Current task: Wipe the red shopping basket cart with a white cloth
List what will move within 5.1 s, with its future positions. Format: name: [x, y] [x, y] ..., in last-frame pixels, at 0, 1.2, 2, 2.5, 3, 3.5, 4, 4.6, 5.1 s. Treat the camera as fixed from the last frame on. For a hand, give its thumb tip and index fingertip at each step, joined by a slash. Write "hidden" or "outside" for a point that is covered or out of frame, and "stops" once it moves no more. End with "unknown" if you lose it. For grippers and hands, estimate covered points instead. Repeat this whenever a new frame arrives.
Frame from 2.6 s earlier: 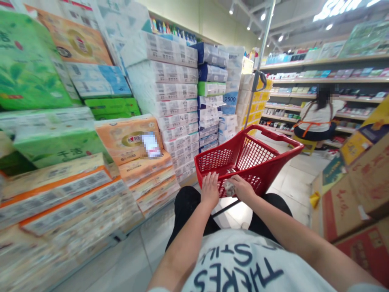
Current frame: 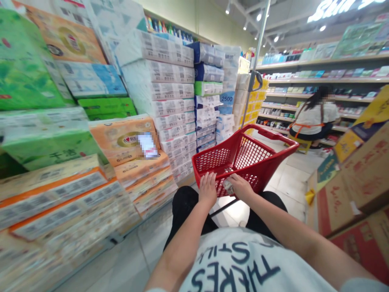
red shopping basket cart: [241, 161] [236, 158] [234, 148] [234, 146] [237, 144] [241, 143] [244, 146] [246, 146] [251, 147]
white cloth: [228, 185] [228, 177] [233, 167] [235, 159] [237, 163] [238, 164] [240, 165] [255, 150] [254, 153]
left hand: [213, 185]/[215, 174] [220, 174]/[219, 170] [224, 165]/[224, 162] [227, 163]/[227, 160] [226, 159]/[227, 158] [225, 159]/[226, 158] [225, 161]/[226, 161] [223, 159]/[225, 160] [223, 157]/[224, 157]
right hand: [232, 183]/[226, 180] [232, 173]/[228, 172] [238, 168]/[232, 163] [240, 164]/[235, 155] [243, 165]/[238, 158] [244, 167]/[239, 161] [245, 166]/[240, 161] [257, 148]/[255, 146] [257, 153]/[256, 150]

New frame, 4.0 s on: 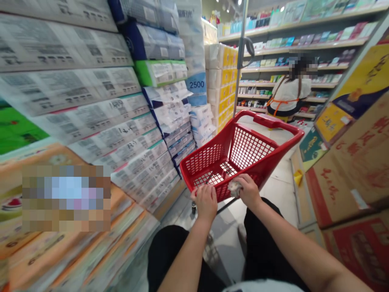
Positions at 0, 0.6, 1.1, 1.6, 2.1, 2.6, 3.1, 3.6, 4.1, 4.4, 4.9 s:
red shopping basket cart: [236, 160] [238, 159] [245, 159] [253, 159] [256, 158] [252, 159] [248, 158] [244, 159] [245, 157] [246, 155] [235, 153]
white cloth: [235, 187] [252, 163] [251, 167] [243, 181] [246, 184] [247, 178] [251, 179] [253, 175] [255, 165] [247, 162] [246, 159]
left hand: [214, 188]/[215, 186] [211, 185]/[213, 184] [209, 180]/[212, 179] [215, 174]/[216, 170] [230, 171]/[231, 170] [228, 171]/[230, 170] [228, 170]/[230, 170] [226, 170]/[228, 169] [224, 168]/[225, 167] [231, 162]/[230, 161] [231, 163]/[231, 162]
right hand: [242, 187]/[234, 182] [254, 160]/[251, 158] [255, 165]/[251, 161] [242, 183]/[237, 180] [245, 185]/[239, 183] [252, 177]/[246, 175] [256, 177]/[247, 174] [261, 174]/[250, 169] [264, 166]/[255, 160] [248, 165]/[247, 156] [250, 161]/[245, 156]

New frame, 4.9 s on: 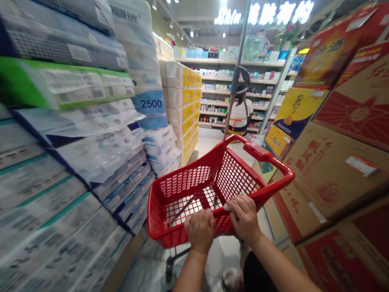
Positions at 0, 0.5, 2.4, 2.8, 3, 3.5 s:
red shopping basket cart: [213, 198] [219, 202] [238, 219] [239, 222] [234, 226] [232, 224]
white cloth: [229, 207] [244, 212] hidden [263, 247] [261, 238] [266, 245]
left hand: [210, 214]/[209, 211] [212, 215]/[211, 214] [233, 234]/[230, 238] [231, 236]/[229, 237] [230, 233]/[228, 235] [230, 232]/[230, 236]
right hand: [234, 209]/[228, 203] [251, 216]/[245, 205] unknown

